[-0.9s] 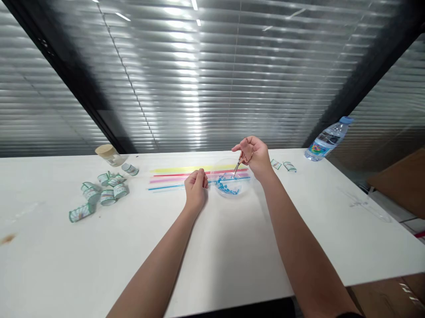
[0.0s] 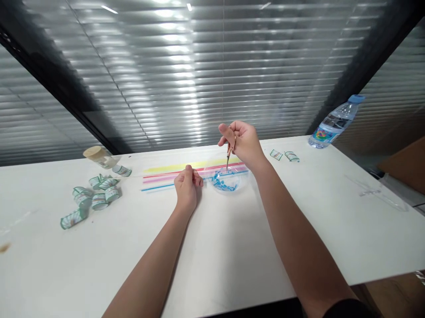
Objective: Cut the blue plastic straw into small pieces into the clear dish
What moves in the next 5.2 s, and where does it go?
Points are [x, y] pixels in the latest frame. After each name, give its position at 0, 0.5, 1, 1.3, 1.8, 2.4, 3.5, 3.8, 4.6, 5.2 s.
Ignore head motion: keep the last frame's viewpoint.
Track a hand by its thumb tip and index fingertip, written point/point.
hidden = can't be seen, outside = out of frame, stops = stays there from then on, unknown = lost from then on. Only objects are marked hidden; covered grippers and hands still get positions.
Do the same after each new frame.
small rose-gold scissors: [230, 148] [230, 151] [232, 150] [232, 146] [238, 143] [230, 148] [226, 151] stops
right hand: [218, 124]/[228, 137] [217, 126]/[227, 139] [219, 126]/[232, 141] [223, 123]/[234, 137] [224, 119]/[237, 131] [218, 131]/[231, 137] [212, 136]/[226, 140] stops

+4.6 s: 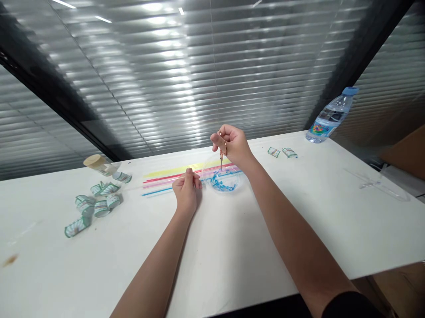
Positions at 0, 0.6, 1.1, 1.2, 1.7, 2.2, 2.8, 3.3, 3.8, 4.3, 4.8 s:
right hand: [209, 135]/[222, 142] [207, 137]/[221, 143] [210, 134]/[224, 146] [211, 133]/[225, 145] [214, 131]/[223, 140] [208, 135]/[220, 144] [208, 135]/[222, 145] [213, 131]/[228, 143] [218, 128]/[230, 139] [216, 130]/[227, 141] [214, 131]/[227, 142]

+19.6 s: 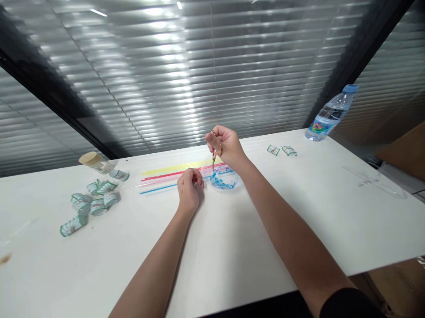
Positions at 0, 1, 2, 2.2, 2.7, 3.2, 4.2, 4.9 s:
small rose-gold scissors: [214, 152] [223, 149] [219, 149] stops
right hand: [203, 133]/[216, 142] [211, 126]/[227, 140] [210, 128]/[220, 138] [210, 129]/[222, 139] [211, 127]/[223, 140] [209, 129]/[222, 140] [214, 124]/[225, 137] [209, 129]/[221, 140]

